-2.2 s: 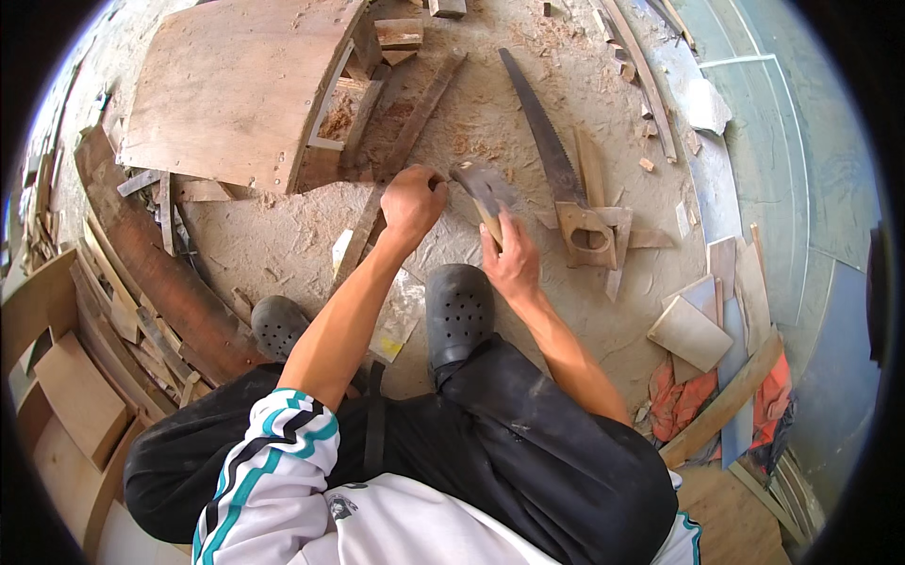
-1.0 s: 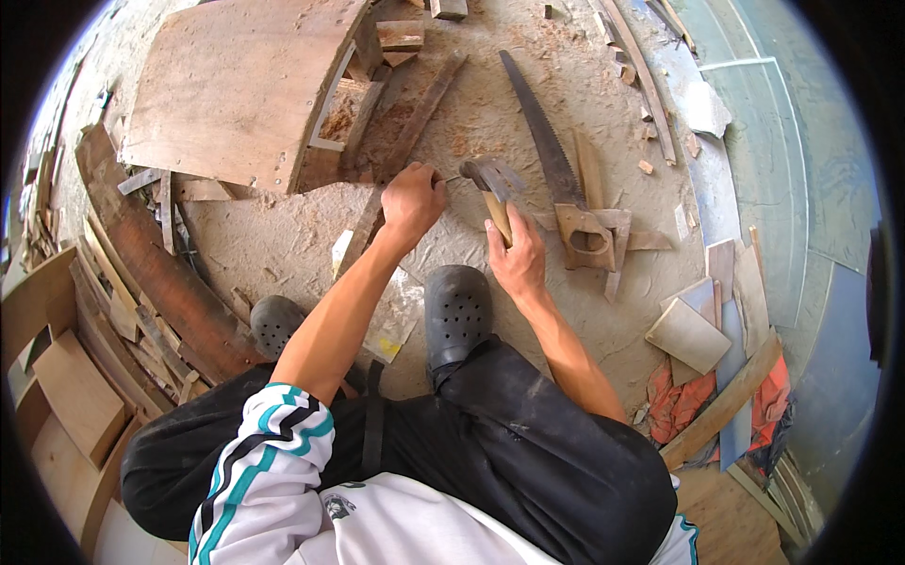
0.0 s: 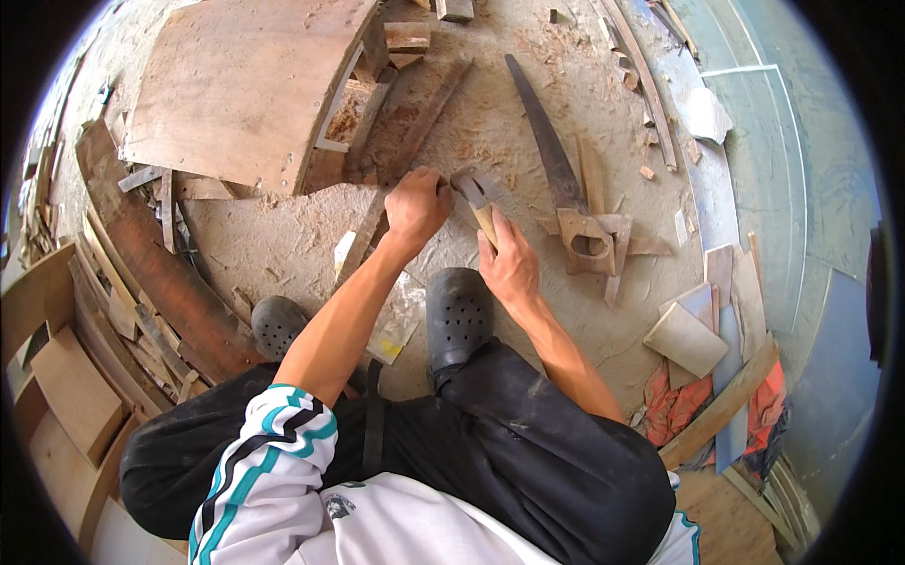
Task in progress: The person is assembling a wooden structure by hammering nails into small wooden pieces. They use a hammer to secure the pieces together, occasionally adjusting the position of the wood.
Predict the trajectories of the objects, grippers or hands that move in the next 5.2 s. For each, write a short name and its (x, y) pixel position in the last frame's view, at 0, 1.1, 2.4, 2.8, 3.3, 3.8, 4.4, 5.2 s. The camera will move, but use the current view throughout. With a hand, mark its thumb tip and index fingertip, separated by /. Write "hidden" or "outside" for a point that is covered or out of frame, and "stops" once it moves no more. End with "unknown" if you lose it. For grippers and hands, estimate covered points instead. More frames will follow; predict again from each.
claw hammer with wooden handle: (486, 220) (515, 209) (500, 210) (502, 210) (493, 215) (486, 209) (525, 193) (499, 215)
small metal nail: (448, 184) (475, 138) (450, 183) (451, 181) (450, 180) (444, 180) (473, 172) (467, 153)
left hand: (445, 189)/(440, 185) (464, 156)/(470, 151) (441, 184)/(434, 182) (440, 182)/(434, 181) (441, 181)/(433, 179) (440, 181)/(431, 178) (466, 178)/(466, 183) (449, 168)/(454, 161)
right hand: (481, 233)/(495, 206) (508, 225)/(521, 204) (491, 225)/(504, 206) (493, 226)/(508, 207) (483, 226)/(500, 201) (483, 223)/(495, 196) (515, 206)/(534, 188) (502, 220)/(511, 196)

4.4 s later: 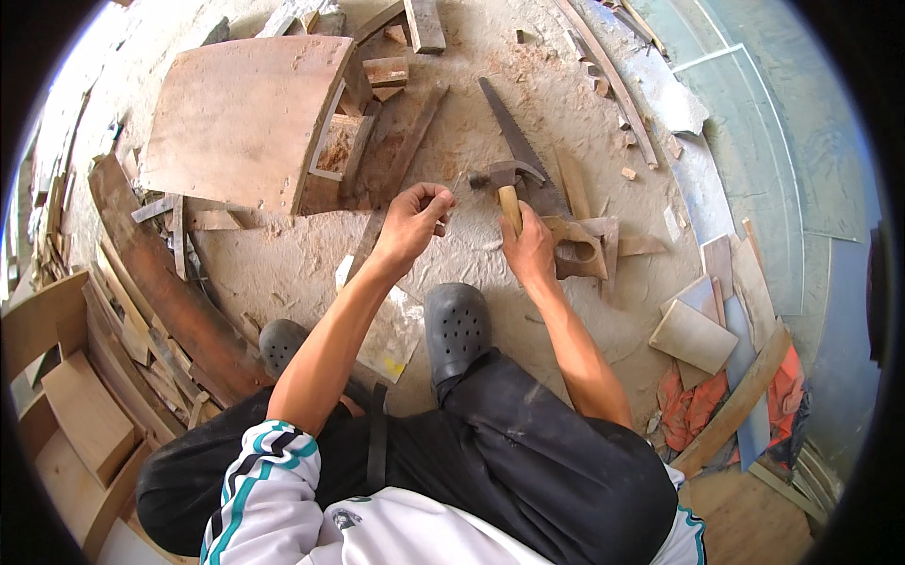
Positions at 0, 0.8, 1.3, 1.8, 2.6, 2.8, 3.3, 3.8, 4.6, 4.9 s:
claw hammer with wooden handle: (511, 206) (485, 228) stops
long dark wooden strip: (389, 186) (389, 186) (389, 186) (409, 151) (397, 227) (394, 228) (390, 198) (382, 189) hidden hidden
small metal nail: (455, 189) (444, 169) (428, 204) (454, 222) (473, 171) (457, 150) (432, 131) (425, 132) (423, 133) hidden
left hand: (449, 195)/(451, 200) (429, 184)/(433, 178) (437, 207)/(428, 203) (452, 109)/(441, 83) (426, 140)/(434, 133) (423, 142)/(422, 132) (411, 153)/(409, 143) (410, 155)/(408, 143) (425, 142)/(420, 129) (423, 137)/(420, 130)
right hand: (502, 220)/(519, 200) (489, 233)/(496, 209) (457, 214)/(441, 203) (458, 227)/(458, 219) (480, 173)/(482, 164) (465, 150)/(469, 142) (437, 124)/(438, 119) (430, 128)/(429, 122) (432, 135)/(426, 126) (468, 166)/(479, 163)

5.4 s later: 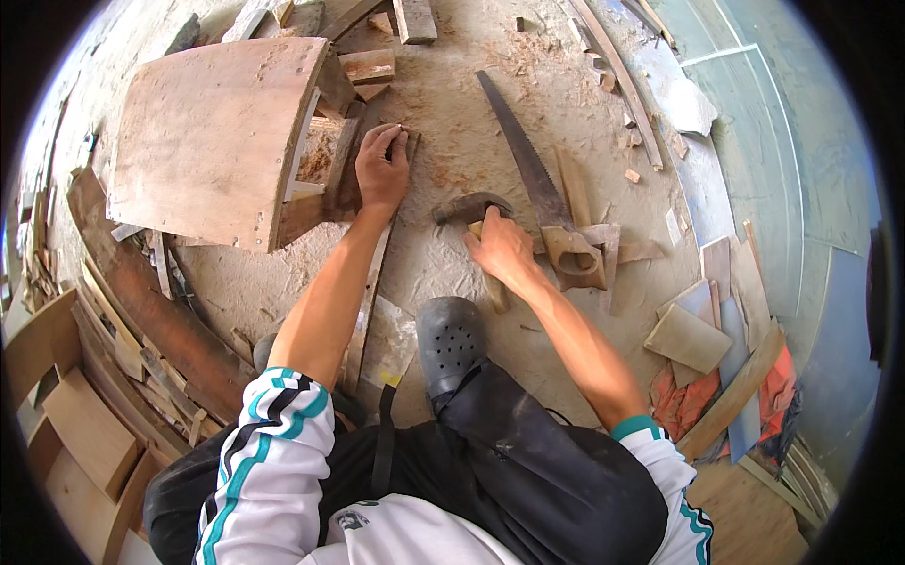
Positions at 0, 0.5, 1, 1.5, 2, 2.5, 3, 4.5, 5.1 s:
claw hammer with wooden handle: (479, 237) (497, 192) (462, 137) (447, 130) (442, 139) (446, 126) stops
left hand: (404, 134)/(402, 129) (410, 136)/(405, 127) (413, 140)/(411, 130) (413, 142)/(413, 130) (412, 144)/(412, 130) (411, 146)/(412, 131) (413, 142)/(412, 130) (420, 146)/(418, 134) (423, 143)/(418, 134)
right hand: (466, 236)/(492, 225) (480, 191)/(498, 191) (449, 142)/(479, 112) (437, 142)/(466, 102) (438, 151)/(461, 114) (441, 141)/(465, 102) (448, 140)/(470, 100) (438, 148)/(454, 107) (445, 137)/(467, 101)

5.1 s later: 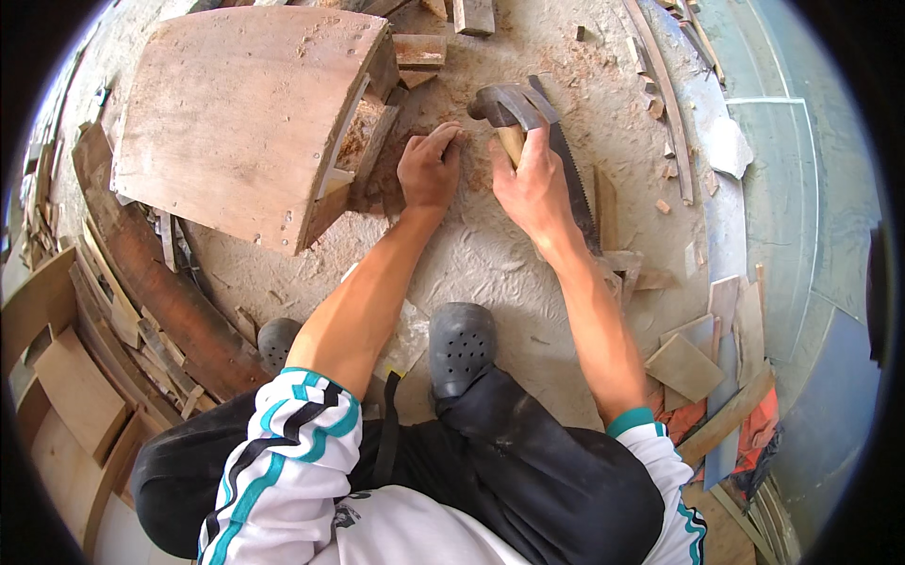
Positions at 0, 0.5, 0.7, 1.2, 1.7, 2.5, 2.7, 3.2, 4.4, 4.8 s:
claw hammer with wooden handle: (513, 145) (513, 149) (512, 145) (517, 142) (488, 149) (488, 154) (521, 142) (516, 143) (469, 106) (478, 130)
left hand: (461, 139)/(458, 128) (458, 134)/(456, 126) (459, 137)/(460, 126) (469, 157)/(441, 123) (462, 169)/(447, 146) stops
right hand: (492, 142)/(521, 108) (495, 151)/(524, 113) (490, 149)/(517, 105) (501, 142)/(521, 102) (485, 156)/(485, 116) (484, 163)/(481, 124) (498, 146)/(510, 105) (495, 143)/(508, 112) (483, 126)/(470, 97) (494, 145)/(485, 117)

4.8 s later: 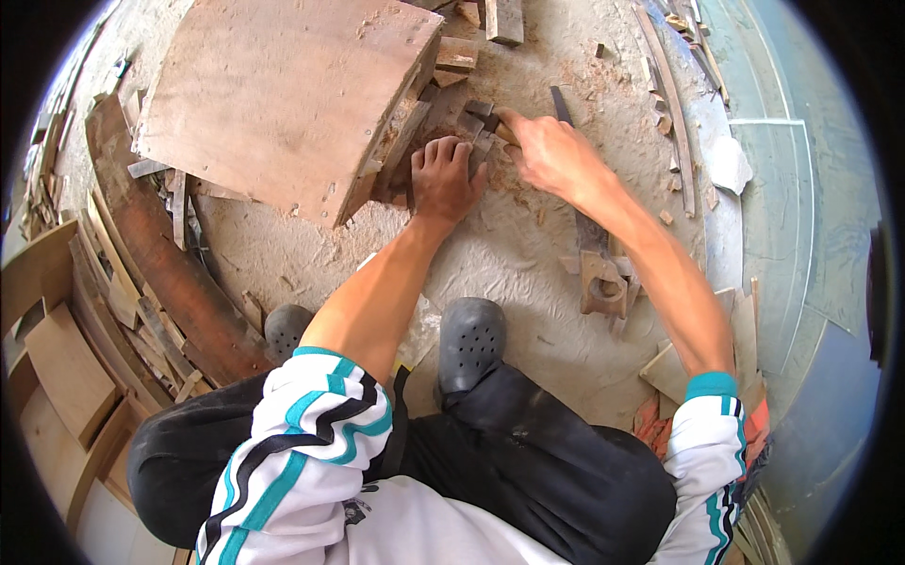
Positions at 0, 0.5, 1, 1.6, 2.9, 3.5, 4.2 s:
claw hammer with wooden handle: (505, 131) (536, 125) (524, 157) (537, 110) (621, 199) (620, 213) (627, 217)
long dark wooden strip: (481, 150) (479, 147) (479, 154) (475, 154) (468, 283) (471, 292) (472, 306)
left hand: (484, 167)/(470, 148) (481, 167)/(468, 146) (484, 167)/(471, 146) (485, 163)/(468, 142) (519, 182)/(528, 217) (525, 191)/(542, 225) (550, 218)/(556, 210)
right hand: (520, 147)/(512, 120) (510, 135)/(522, 120) (514, 157)/(526, 127) (520, 122)/(534, 106) (555, 187)/(607, 163) (580, 222)/(615, 159) (597, 223)/(622, 176)

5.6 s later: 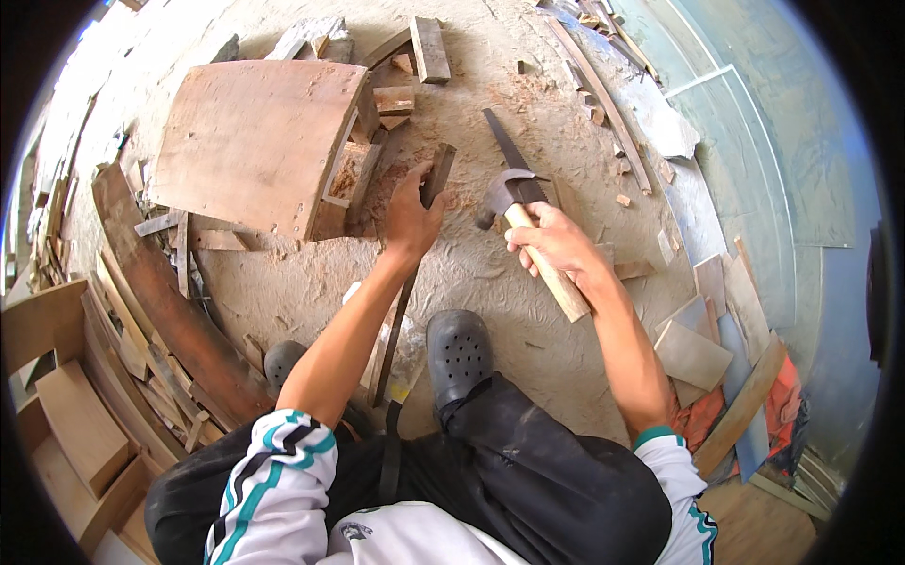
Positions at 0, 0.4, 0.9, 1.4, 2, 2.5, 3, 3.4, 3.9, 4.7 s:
claw hammer with wooden handle: (527, 229) (503, 216) (462, 197) (447, 166) (454, 194) (452, 184) (449, 170) (442, 161) (455, 173) (458, 198)
long dark wooden strip: (409, 280) (414, 264) (402, 266) (414, 246) (420, 238) (424, 232) (425, 221) stops
left hand: (451, 196)/(431, 163) (434, 235)/(418, 202) (414, 237)/(402, 211) (424, 243)/(407, 209) (433, 245)/(416, 213) stops
right hand: (513, 234)/(517, 221) (485, 220)/(492, 228) (456, 201)/(459, 214) (435, 166)/(447, 182) (438, 196)/(463, 200) (461, 192)/(482, 185) (454, 161)/(478, 159) (449, 150)/(470, 146) (460, 174)/(493, 170) (477, 207)/(495, 208)

